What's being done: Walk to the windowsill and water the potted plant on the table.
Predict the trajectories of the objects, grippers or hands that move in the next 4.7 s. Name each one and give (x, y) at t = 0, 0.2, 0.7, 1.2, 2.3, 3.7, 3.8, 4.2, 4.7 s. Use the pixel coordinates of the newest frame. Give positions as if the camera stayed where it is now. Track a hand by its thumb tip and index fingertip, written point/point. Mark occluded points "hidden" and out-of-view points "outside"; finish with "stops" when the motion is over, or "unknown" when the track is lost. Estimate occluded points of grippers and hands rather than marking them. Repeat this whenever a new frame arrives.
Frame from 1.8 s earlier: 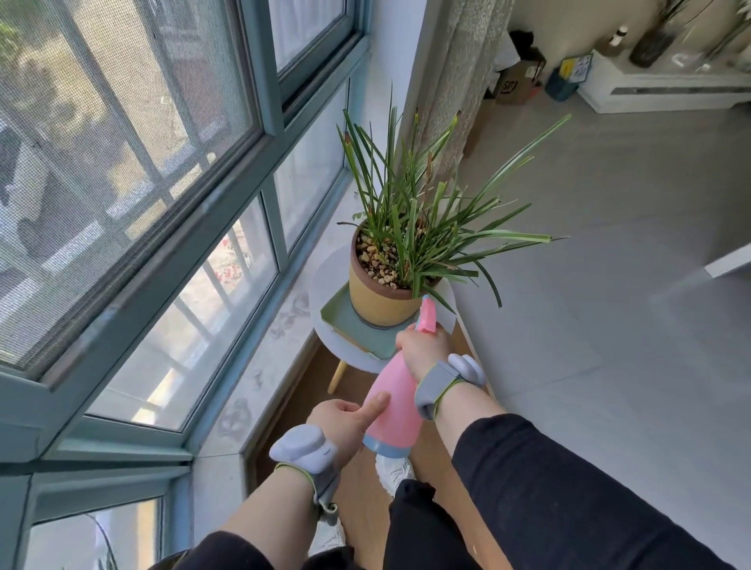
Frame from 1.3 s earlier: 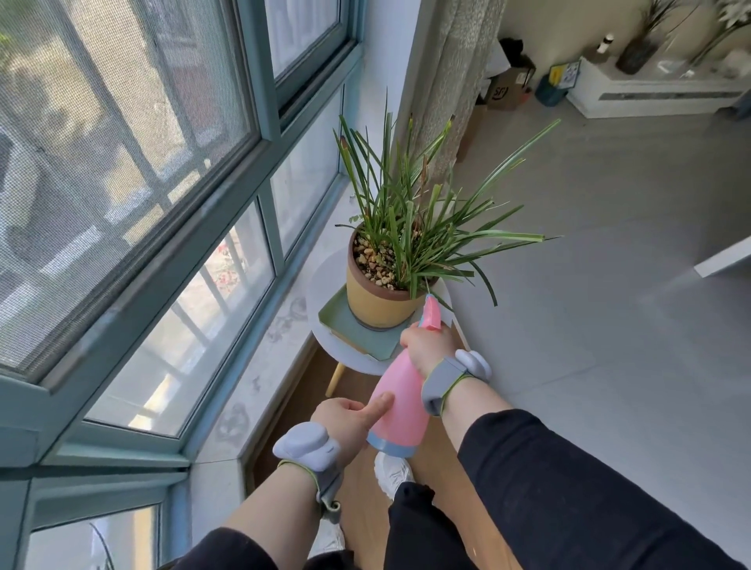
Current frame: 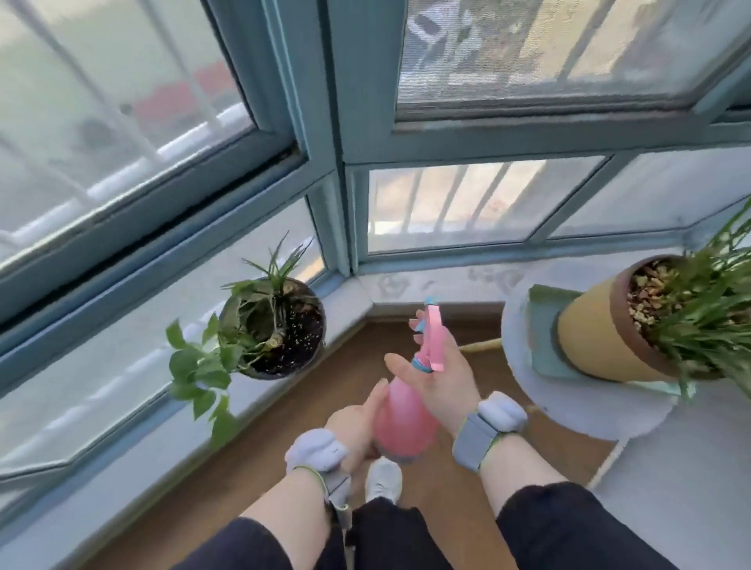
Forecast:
pink spray bottle: (411, 394) (359, 408) (286, 438) (269, 433) (273, 400) (290, 405) (290, 406) (292, 413) (289, 429)
left hand: (388, 380)/(389, 426) (336, 402)/(347, 441) (259, 436)/(289, 475) (245, 433)/(268, 469) (247, 399)/(257, 436) (267, 404)/(273, 428) (268, 405)/(274, 427) (269, 411)/(278, 435) (266, 425)/(273, 451)
right hand: (385, 358)/(407, 320) (324, 376)/(340, 339) (245, 407)/(255, 386) (237, 405)/(247, 394) (257, 365)/(264, 360) (286, 365)/(287, 368) (286, 367)/(287, 371) (289, 374)/(288, 377) (286, 388)/(288, 393)

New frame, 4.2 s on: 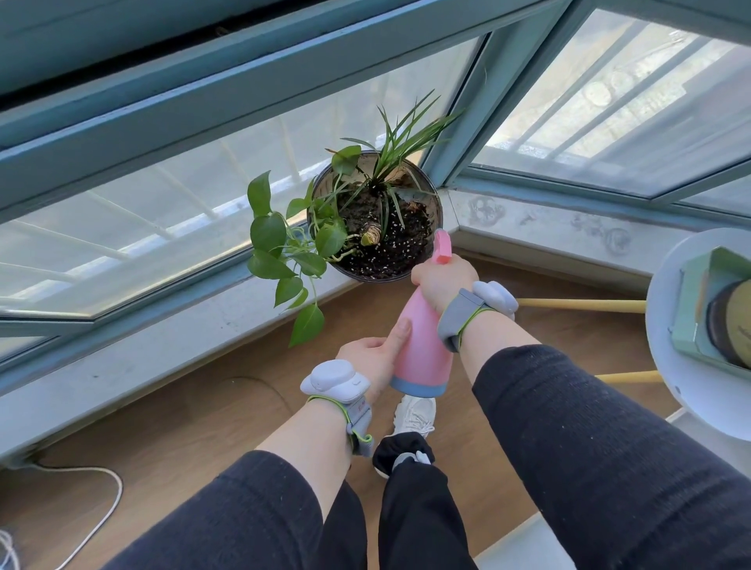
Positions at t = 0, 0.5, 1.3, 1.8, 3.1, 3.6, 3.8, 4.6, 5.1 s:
pink spray bottle: (426, 327) (417, 345) (403, 367) (376, 370) (335, 321) (349, 303) (355, 312) (629, 509) outside
left hand: (404, 317)/(403, 349) (396, 333)/(395, 366) (378, 353)/(376, 389) (357, 361)/(357, 391) (309, 318)/(316, 352) (322, 303)/(327, 322) (328, 313)/(330, 331) (598, 467)/(534, 508) outside
right hand: (421, 277)/(424, 280) (413, 293)/(416, 300) (399, 314)/(400, 318) (369, 319)/(373, 319) (327, 269)/(331, 267) (345, 250)/(350, 250) (348, 258)/(354, 256) (670, 448)/(682, 397) outside

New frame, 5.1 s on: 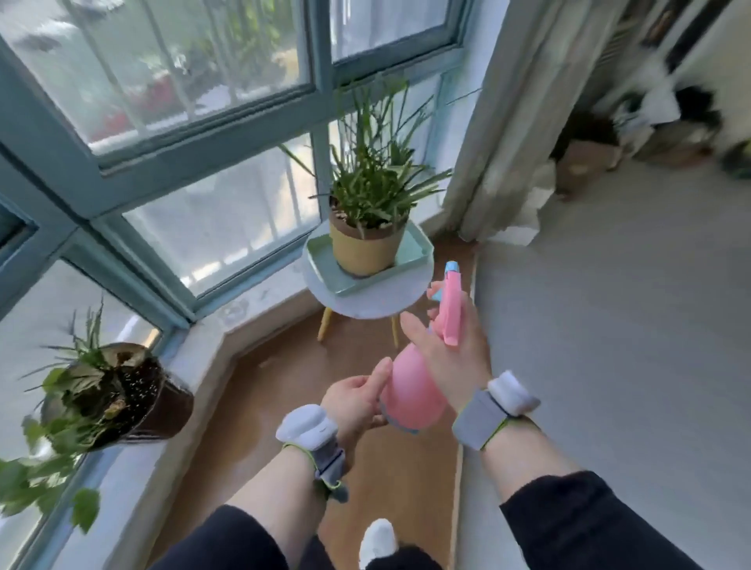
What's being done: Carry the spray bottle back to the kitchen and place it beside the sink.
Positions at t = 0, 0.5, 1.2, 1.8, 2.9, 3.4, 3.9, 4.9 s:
pink spray bottle: (424, 367) (597, 314) outside outside outside outside outside outside
left hand: (389, 360)/(395, 391) (565, 291)/(544, 322) outside outside outside outside outside outside
right hand: (402, 316)/(424, 287) (614, 269)/(665, 244) outside outside outside outside outside outside

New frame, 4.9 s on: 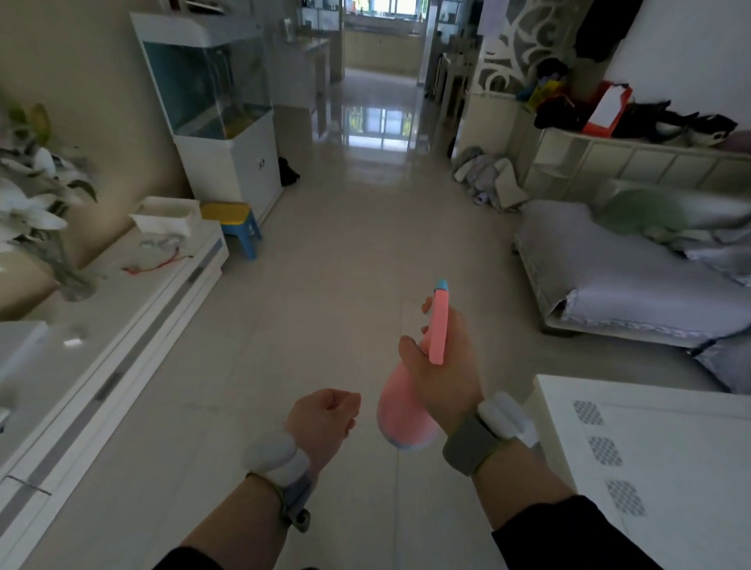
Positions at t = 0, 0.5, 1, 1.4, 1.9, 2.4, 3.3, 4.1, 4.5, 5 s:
pink spray bottle: (415, 383) (381, 198) (390, 139) (379, 117) (388, 96) (397, 83) (412, 67) (418, 57) (418, 54) (419, 50)
left hand: (356, 396)/(359, 409) (355, 216)/(356, 229) (374, 152)/(376, 162) (368, 126)/(368, 135) (380, 102)/(380, 111) (389, 88)/(389, 96) (406, 71)/(407, 78) (413, 60)/(413, 66) (414, 57)/(414, 61) (415, 53)/(415, 57)
right hand: (406, 337)/(420, 307) (380, 173)/(395, 157) (387, 116)/(394, 106) (377, 99)/(382, 90) (386, 81)/(391, 74) (395, 70)/(398, 64) (411, 57)/(412, 54) (417, 49)/(419, 46) stops

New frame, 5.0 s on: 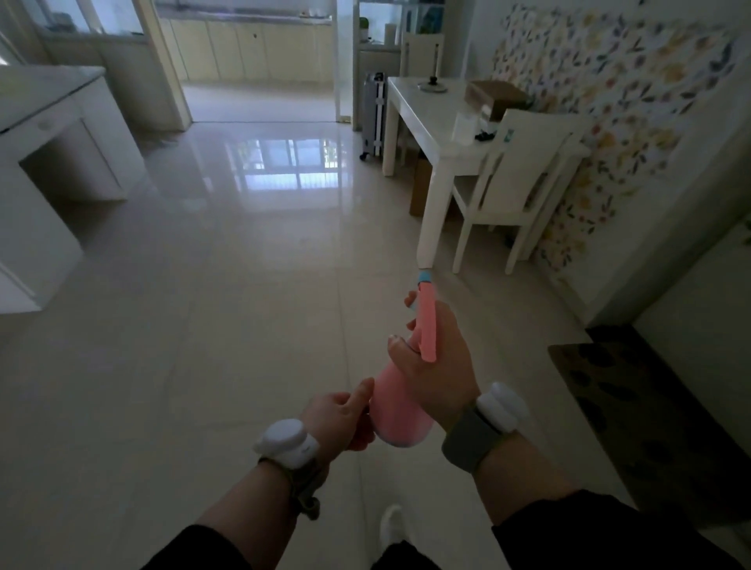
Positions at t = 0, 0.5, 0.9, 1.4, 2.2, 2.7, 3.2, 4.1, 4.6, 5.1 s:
pink spray bottle: (407, 380) (374, 196) (346, 134) (341, 94) (323, 61) (319, 45) (304, 33) (282, 20) (271, 14) (259, 8)
left hand: (369, 378)/(376, 414) (353, 205)/(359, 226) (331, 142)/(334, 161) (328, 99)/(331, 114) (313, 68)/(315, 78) (311, 53)/(314, 59) (297, 39)/(299, 45) (276, 24)/(278, 31) (266, 17)/(268, 23) (253, 11)/(256, 17)
right hand: (391, 335)/(405, 315) (363, 164)/(370, 148) (336, 105)/(342, 89) (334, 72)/(338, 61) (317, 46)/(320, 38) (314, 32)/(315, 26) (300, 20)/(301, 15) (277, 11)/(278, 6) (268, 5)/(268, 0) (254, 0)/outside

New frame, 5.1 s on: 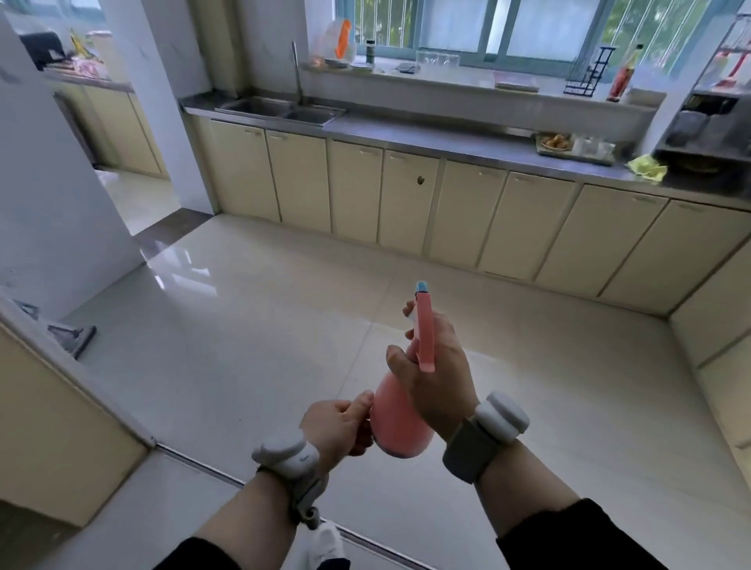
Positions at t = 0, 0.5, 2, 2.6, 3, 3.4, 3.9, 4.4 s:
pink spray bottle: (408, 390) (351, 225) (288, 97) (255, 78) (237, 72) (225, 72) (214, 77) (213, 83)
left hand: (369, 384)/(373, 420) (329, 231)/(332, 254) (278, 105)/(281, 114) (245, 91)/(248, 96) (231, 84)/(232, 86) (221, 84)/(222, 86) (210, 87)/(211, 86) (210, 84)/(212, 84)
right hand: (393, 345)/(402, 307) (342, 196)/(350, 176) (279, 82)/(282, 73) (246, 71)/(250, 64) (229, 63)/(234, 58) (214, 65)/(221, 59) (206, 71)/(215, 67) (206, 78)/(219, 75)

